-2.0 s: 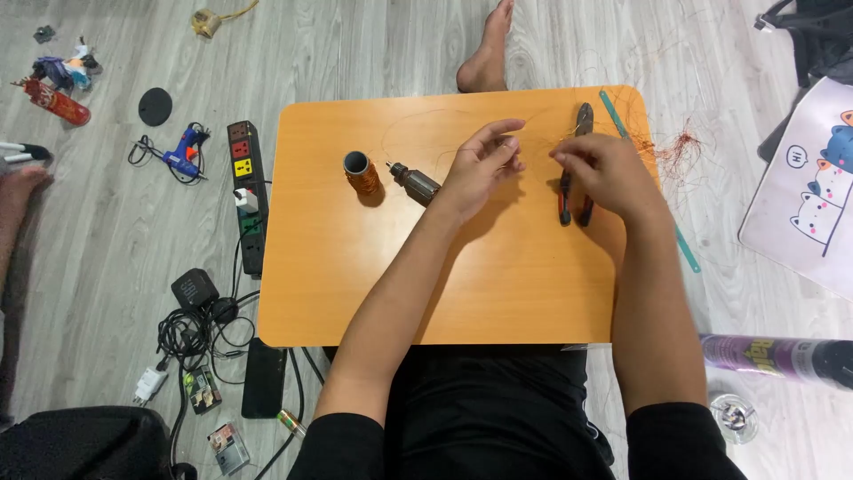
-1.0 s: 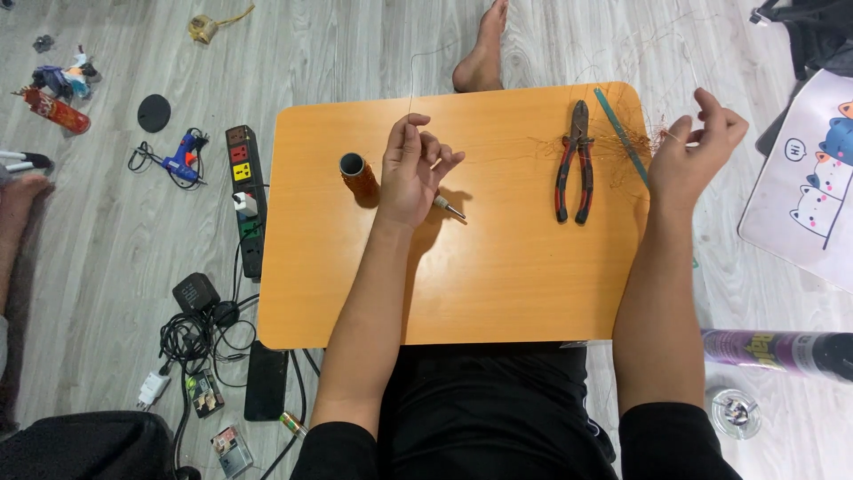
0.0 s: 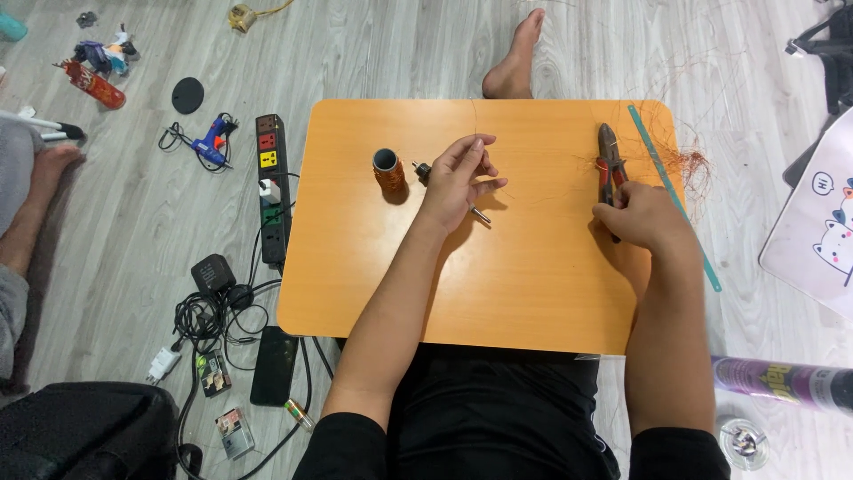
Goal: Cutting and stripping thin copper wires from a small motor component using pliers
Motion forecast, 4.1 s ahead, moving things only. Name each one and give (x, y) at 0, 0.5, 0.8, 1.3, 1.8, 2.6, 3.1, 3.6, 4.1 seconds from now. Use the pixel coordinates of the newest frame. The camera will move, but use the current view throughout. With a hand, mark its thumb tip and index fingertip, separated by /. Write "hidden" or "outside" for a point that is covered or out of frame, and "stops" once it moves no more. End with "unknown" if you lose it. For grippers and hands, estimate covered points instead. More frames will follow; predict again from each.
red and black pliers: (610, 171) (625, 217) (629, 250) (645, 238) (625, 280) (583, 192) (550, 195) (550, 192) (549, 200)
tangle of thin copper wire: (677, 161) (671, 181) (665, 212) (681, 222) (658, 229) (608, 166) (592, 152) stops
left hand: (479, 143)/(492, 138) (483, 143)/(497, 137) (483, 145)/(498, 137) (485, 147)/(498, 141) (486, 147)/(499, 140) (487, 148)/(500, 134) (495, 153)/(506, 140) (493, 151)/(505, 138) (484, 145)/(498, 131)
right hand: (597, 213)/(619, 218) (618, 257)/(646, 271) (662, 299)/(669, 307) (659, 292)/(664, 283) (679, 327)/(668, 320) (611, 248)/(617, 236) (585, 243)/(594, 237) (580, 237)/(588, 235) (588, 244)/(589, 234)

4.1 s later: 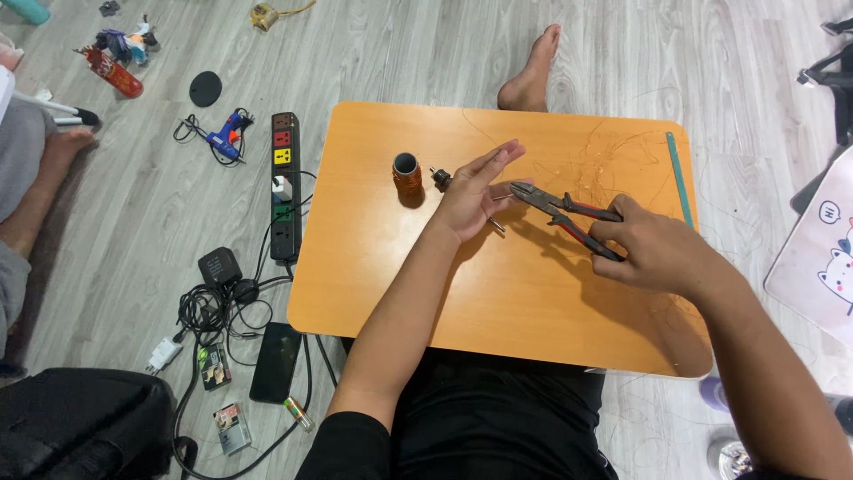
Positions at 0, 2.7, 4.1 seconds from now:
red and black pliers: (562, 213) hidden (566, 272)
single strand of copper wire: (488, 136) (577, 151) (493, 177)
left hand: (502, 156)/(516, 143) (579, 162)/(582, 158) (481, 180)/(485, 184)

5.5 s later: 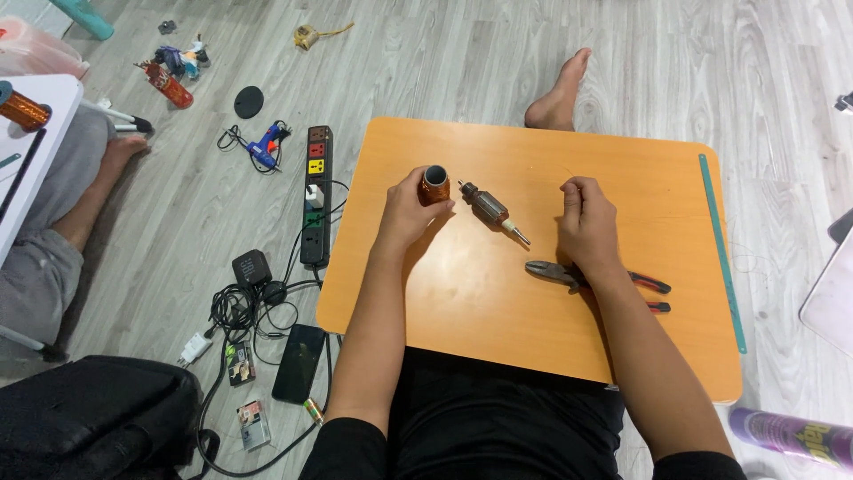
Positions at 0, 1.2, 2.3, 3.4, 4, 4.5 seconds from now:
gray spool wound with copper wire: (435, 187) (495, 218) (489, 199) (502, 204) stops
single strand of copper wire: (576, 180) (531, 215) (548, 203) (627, 229) stops
left hand: (453, 210)/(436, 169) (505, 251)/(511, 209) (493, 202)/(501, 184) (511, 215)/(514, 187) stops
right hand: (570, 183)/(565, 189) (532, 213)/(528, 215) (562, 201)/(538, 198) (522, 226)/(522, 214) (532, 214)/(532, 211) (529, 221)/(529, 217)

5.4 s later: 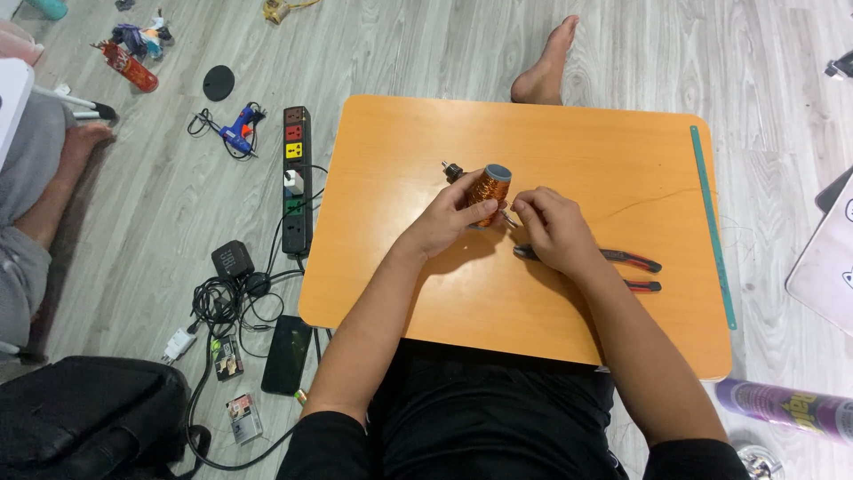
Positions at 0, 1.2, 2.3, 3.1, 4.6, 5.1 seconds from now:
gray spool wound with copper wire: (489, 193) (492, 195) (488, 193) (489, 194) (494, 198) (494, 222)
left hand: (496, 208)/(501, 175) (501, 203)/(505, 183) (495, 198)/(501, 179) (495, 199)/(501, 178) (509, 206)/(505, 180) (502, 207)/(504, 205)

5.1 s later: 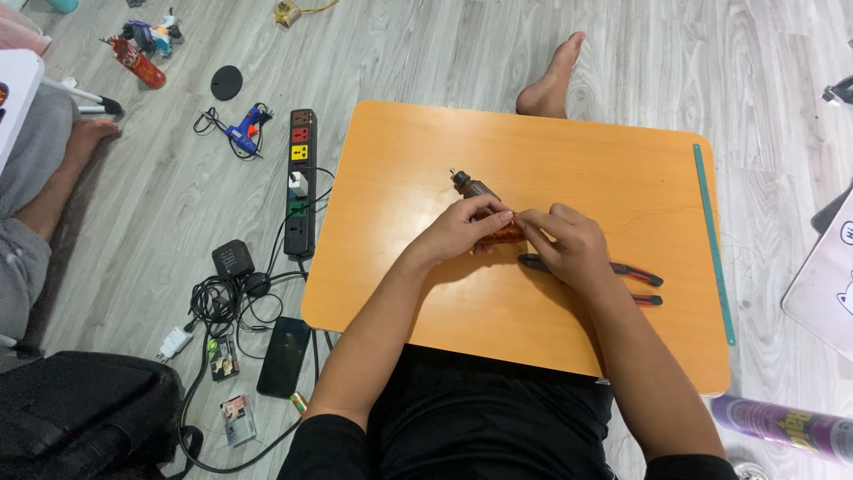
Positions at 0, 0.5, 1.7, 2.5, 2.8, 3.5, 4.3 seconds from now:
gray spool wound with copper wire: (500, 231) (489, 191) (494, 192) stops
single strand of copper wire: (626, 217) (600, 176) (555, 187) (604, 220) (610, 217) (615, 216) (617, 221)
left hand: (509, 216)/(510, 214) (482, 180)/(494, 171) (488, 191)/(498, 169) (483, 185)/(498, 168) (486, 187)/(501, 169) stops
right hand: (528, 221)/(521, 221) (592, 188)/(588, 177) (540, 206)/(535, 207) (539, 205)/(533, 189) (522, 209)/(518, 202) (542, 198)/(550, 196) (536, 206)/(533, 209)

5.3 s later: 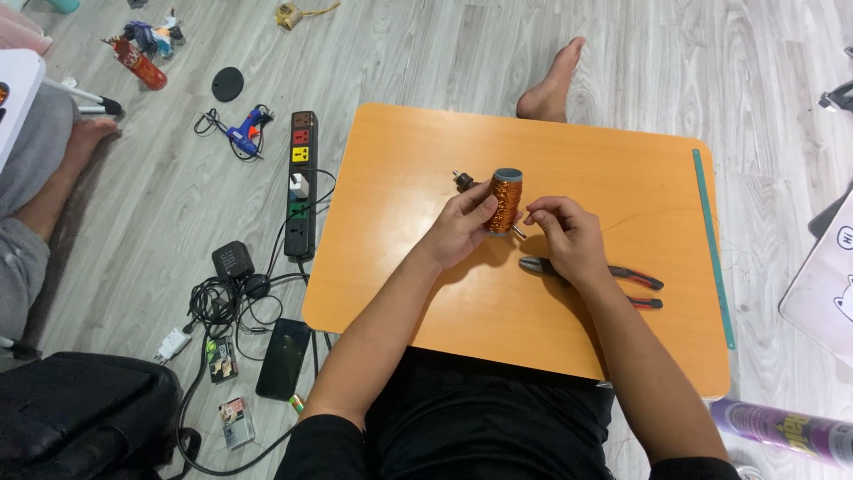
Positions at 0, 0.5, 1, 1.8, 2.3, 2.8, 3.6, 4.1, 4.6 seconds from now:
right hand: (537, 209)/(529, 209) (540, 208)/(527, 215) (533, 217)/(525, 214) (527, 221)/(520, 218) (524, 221)/(520, 225) (522, 227)/(519, 229) (522, 221)/(522, 218) (521, 228)/(519, 228) (524, 225)/(523, 222)

